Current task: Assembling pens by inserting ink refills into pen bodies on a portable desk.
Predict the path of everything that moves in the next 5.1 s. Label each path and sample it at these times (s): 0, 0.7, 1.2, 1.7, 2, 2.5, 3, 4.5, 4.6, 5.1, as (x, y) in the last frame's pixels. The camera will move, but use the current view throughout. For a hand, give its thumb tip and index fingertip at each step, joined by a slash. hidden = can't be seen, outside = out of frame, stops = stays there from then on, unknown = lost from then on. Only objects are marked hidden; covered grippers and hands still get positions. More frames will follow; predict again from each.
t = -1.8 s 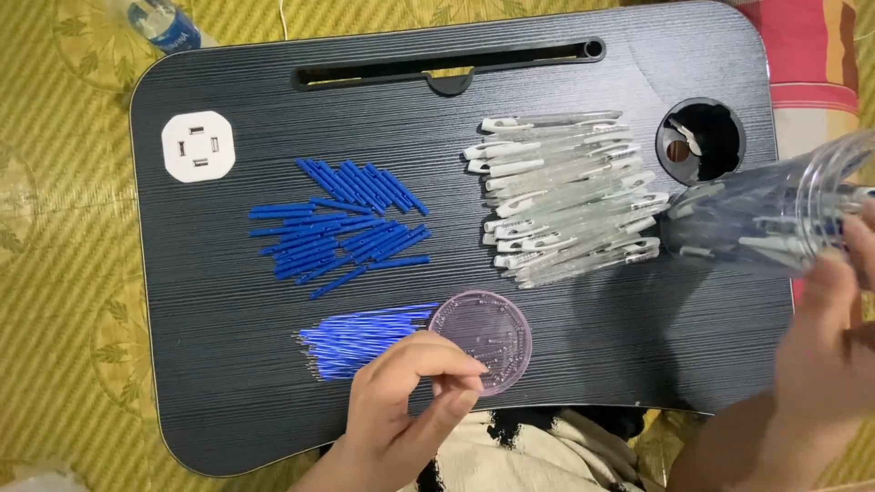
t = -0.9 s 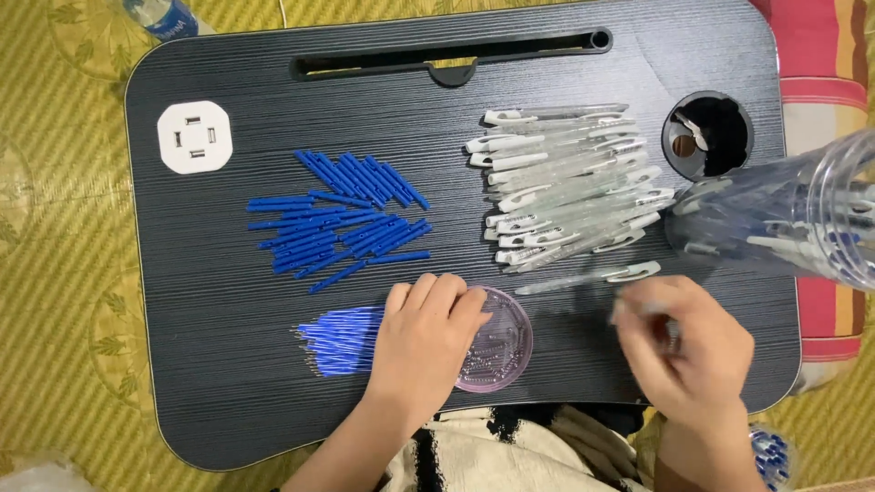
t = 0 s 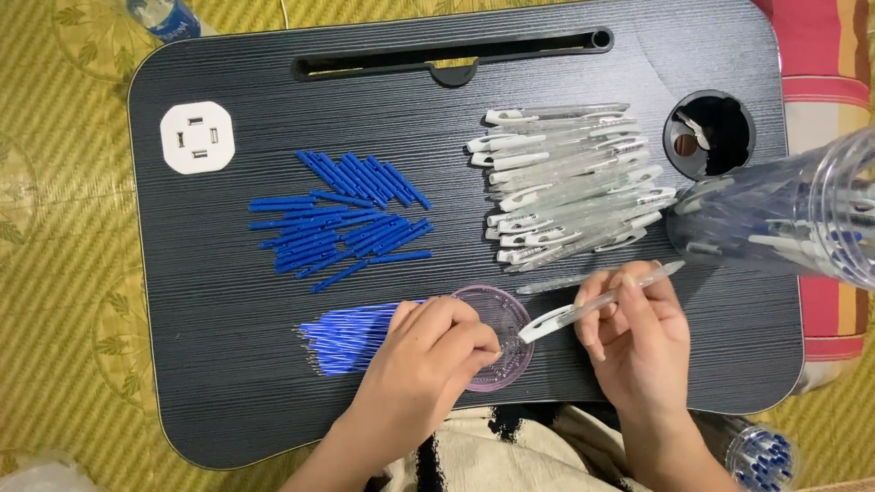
clear pen body with white clip: (602, 301) (596, 310) (600, 305) (586, 304) (563, 297) (552, 310) (575, 301) (552, 310) (552, 310) (547, 321)
thin blue ink refill: hidden hidden hidden (376, 315) (419, 335) (452, 342) (582, 297) (558, 309) (558, 309) (547, 321)
pile of thin blue ink refills: (351, 336) (378, 334) (381, 287) (364, 290) stops
left hand: (489, 359)/(495, 352) (412, 379)/(398, 327) (392, 312)/(381, 281) (407, 317)/(402, 304) (396, 346)/(378, 336) (449, 359)/(442, 324) (336, 286)/(325, 269) (453, 337)/(452, 312) (455, 336)/(459, 318) (456, 348)/(422, 338)
right hand: (629, 281)/(620, 284) (623, 280)/(609, 278) (629, 279)/(617, 277) (620, 282)/(609, 279) (602, 292)/(593, 290) (590, 297)/(580, 291) (611, 289)/(599, 281) (591, 301)/(583, 293) (589, 301)/(580, 295) (586, 313)/(584, 327)

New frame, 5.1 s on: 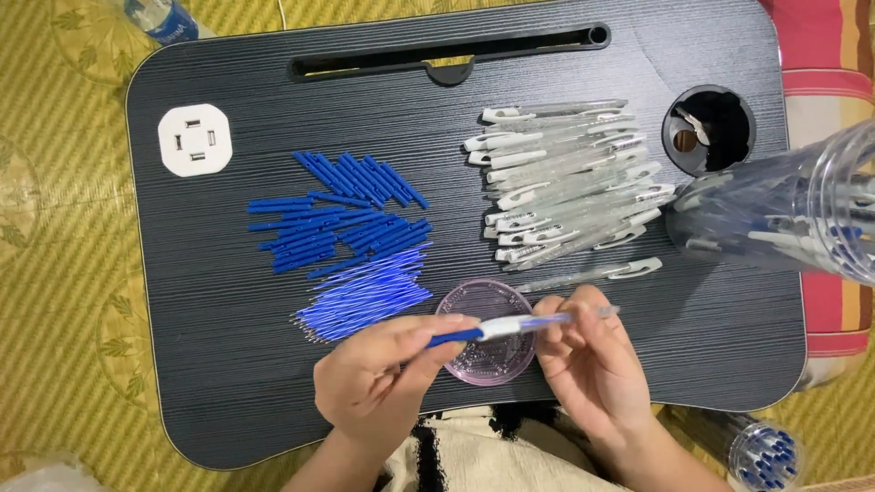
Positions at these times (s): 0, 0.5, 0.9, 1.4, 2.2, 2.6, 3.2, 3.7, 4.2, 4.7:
clear pen body with white clip: (547, 320) (512, 357) (526, 384) hidden hidden hidden hidden hidden hidden hidden
clear pen body with white clip: (591, 276) (591, 276) (591, 276) (591, 276) (591, 276) (587, 276) (620, 299) (606, 314) (598, 320) (582, 310)
thin blue ink refill: (547, 320) (520, 360) hidden hidden hidden hidden hidden hidden hidden hidden
dark blue plastic tube: (457, 336) (440, 341) (506, 392) hidden hidden hidden hidden hidden hidden hidden
left hand: (455, 347)/(420, 337) (449, 348)/(433, 349) (520, 409)/(504, 377) (486, 383)/(489, 358) (477, 375)/(482, 366) (468, 365)/(473, 354) (495, 336)/(495, 329) (499, 346)/(501, 342) (395, 291)/(384, 270) (405, 300)/(397, 293)
right hand: (586, 311)/(584, 325) (540, 372)/(548, 359) (532, 392)/(527, 372) unknown

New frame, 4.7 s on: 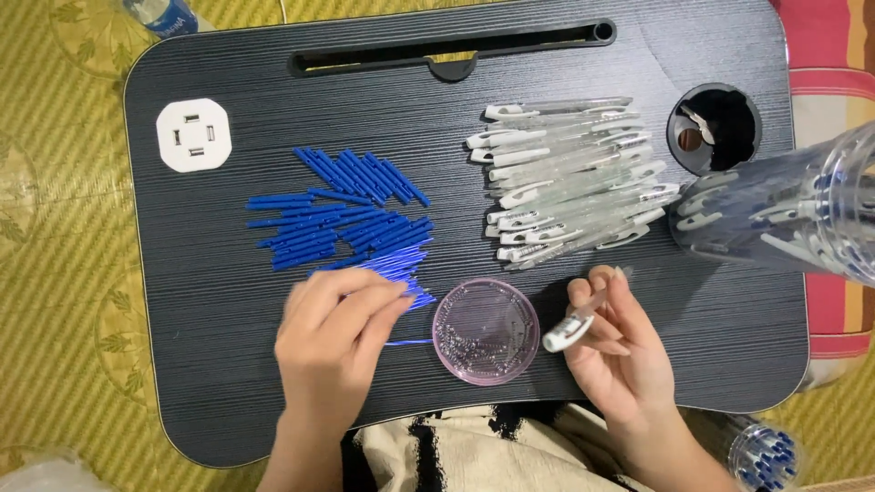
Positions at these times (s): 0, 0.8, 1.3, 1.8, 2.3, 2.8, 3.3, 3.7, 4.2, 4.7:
clear pen body with white clip: (585, 313) (582, 314) (587, 321) (603, 315) (571, 308) (547, 322) (543, 338) (514, 368) (518, 364) (517, 376)
thin blue ink refill: (390, 294) (490, 337) (590, 310) (604, 304) (580, 299) (555, 318) (551, 337) (517, 369) (527, 367) (520, 378)
dark blue plastic tube: hidden hidden hidden hidden (352, 315) (456, 342) (440, 346) (438, 346) (447, 336) (453, 353)
left hand: (405, 301)/(397, 294) (468, 356)/(489, 326) (337, 323)/(312, 302) (355, 272)/(345, 250) (358, 313)/(347, 308) (439, 351)/(403, 336) (425, 359)/(392, 347) (427, 344)/(415, 331) (447, 344)/(440, 335) (450, 354)/(443, 355)
right hand: (619, 279)/(607, 284) (609, 297)/(598, 307) (611, 279)/(595, 284) (627, 279)/(615, 283) (613, 282)/(596, 285) (584, 302)/(565, 305) (581, 342)/(571, 332) (530, 381)/(521, 364) (528, 383)/(530, 360) (544, 388)/(522, 387)

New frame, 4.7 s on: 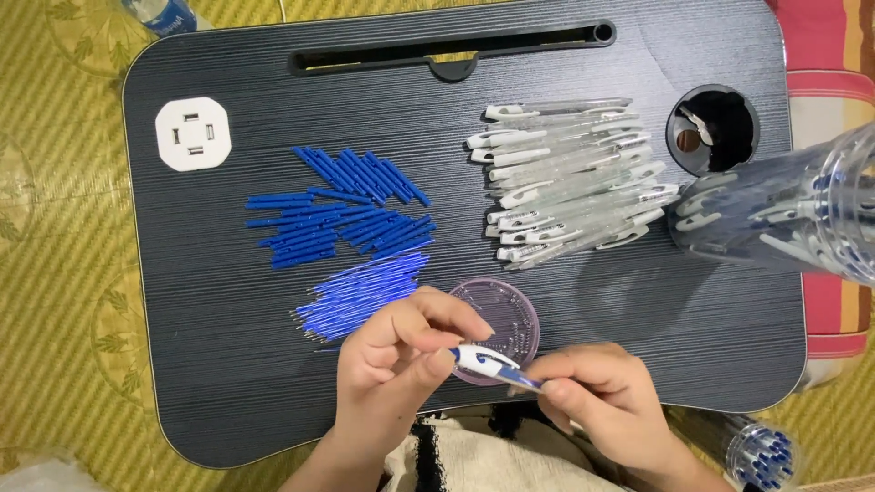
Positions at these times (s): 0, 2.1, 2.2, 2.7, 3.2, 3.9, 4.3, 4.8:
clear pen body with white clip: hidden hidden hidden (590, 268) (650, 309) (649, 298) (591, 304) (605, 293)
thin blue ink refill: (340, 346) (340, 346) (340, 346) (340, 346) (340, 346) (340, 346) (340, 346) (425, 339)
left hand: (451, 355)/(445, 355) (475, 360)/(481, 342) (471, 357)/(477, 337) (461, 353)/(465, 336) (476, 327)/(499, 293) (505, 339)/(508, 331) (514, 365)/(507, 341) (407, 341)/(413, 340)
right hand: (544, 388)/(523, 388) (768, 353)/(765, 307) (716, 335)/(710, 289) (588, 292)/(572, 260) (630, 309)/(635, 297) (679, 285)/(665, 289) (617, 289)/(601, 288) (632, 269)/(618, 267)

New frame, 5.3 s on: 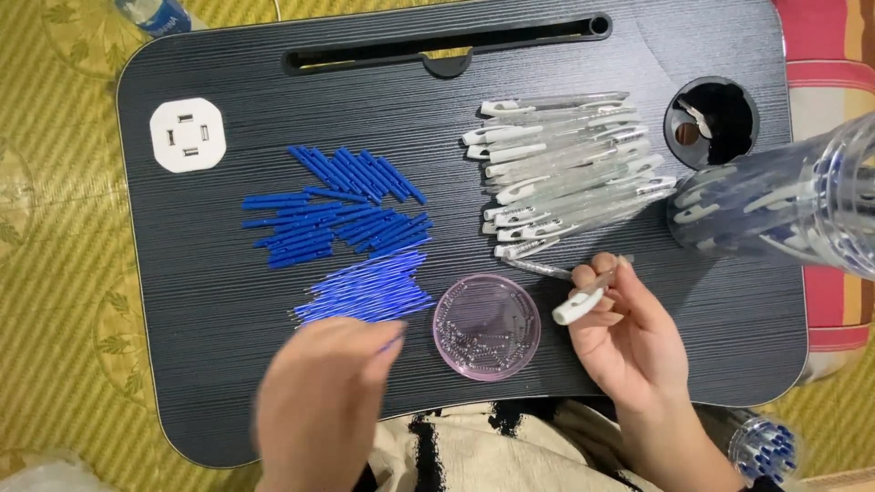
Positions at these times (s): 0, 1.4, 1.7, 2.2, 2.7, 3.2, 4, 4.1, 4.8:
clear pen body with white clip: (593, 290) (589, 293) (590, 292) (592, 288) (595, 300) (597, 296) (604, 289) (604, 290) (548, 345)
thin blue ink refill: (387, 343) (600, 288) (603, 287) (607, 283) (611, 297) (613, 292) (620, 292) (619, 293) (557, 354)
dark blue plastic tube: hidden hidden hidden hidden hidden hidden (498, 299) (498, 299) (452, 339)
pile of dark blue plastic tubes: (335, 209) (335, 209) (344, 210) (360, 218) (369, 235) (357, 239) stops
left hand: (390, 350)/(393, 333) (305, 263)/(292, 228) (337, 212)/(346, 154) (355, 224)/(366, 172) (353, 238)/(361, 186) (401, 177)/(386, 172) (456, 310)/(455, 295) (456, 311)/(455, 296) (438, 347)/(429, 334)
right hand: (625, 271)/(607, 267) (626, 277)/(611, 275) (629, 277)/(615, 272) (631, 276)/(618, 271) (632, 287)/(617, 281) (633, 282)/(620, 278) (643, 286)/(626, 275) (642, 285)/(626, 276) (580, 336)/(569, 354)

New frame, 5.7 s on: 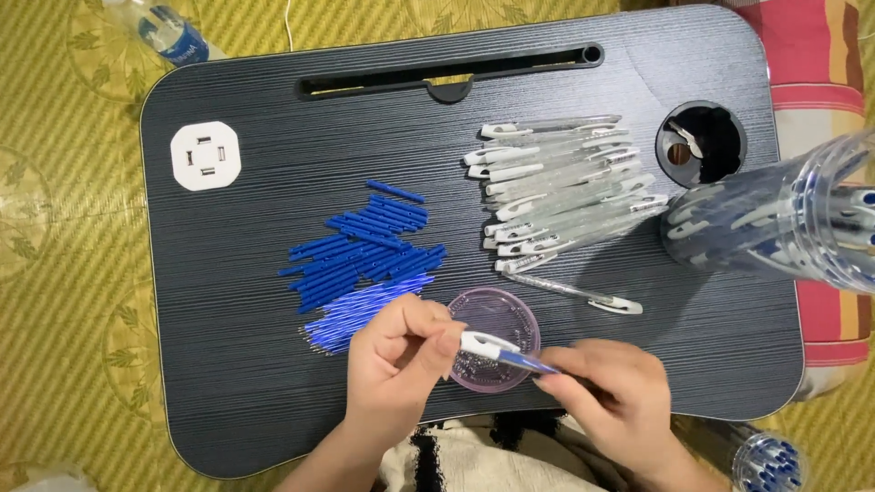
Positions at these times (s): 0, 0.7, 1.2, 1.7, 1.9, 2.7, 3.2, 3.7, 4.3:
clear pen body with white clip: (573, 291) (573, 291) (573, 291) (560, 293) (577, 307) (618, 321) (581, 335) (580, 312) (582, 307)
left hand: (455, 342)/(447, 344) (466, 406)/(482, 362) (448, 387)/(471, 359) (472, 356)/(476, 344) (486, 361)/(491, 350) (511, 371)/(510, 363) (499, 373)/(487, 358) (396, 291)/(388, 280) (408, 302)/(399, 298)

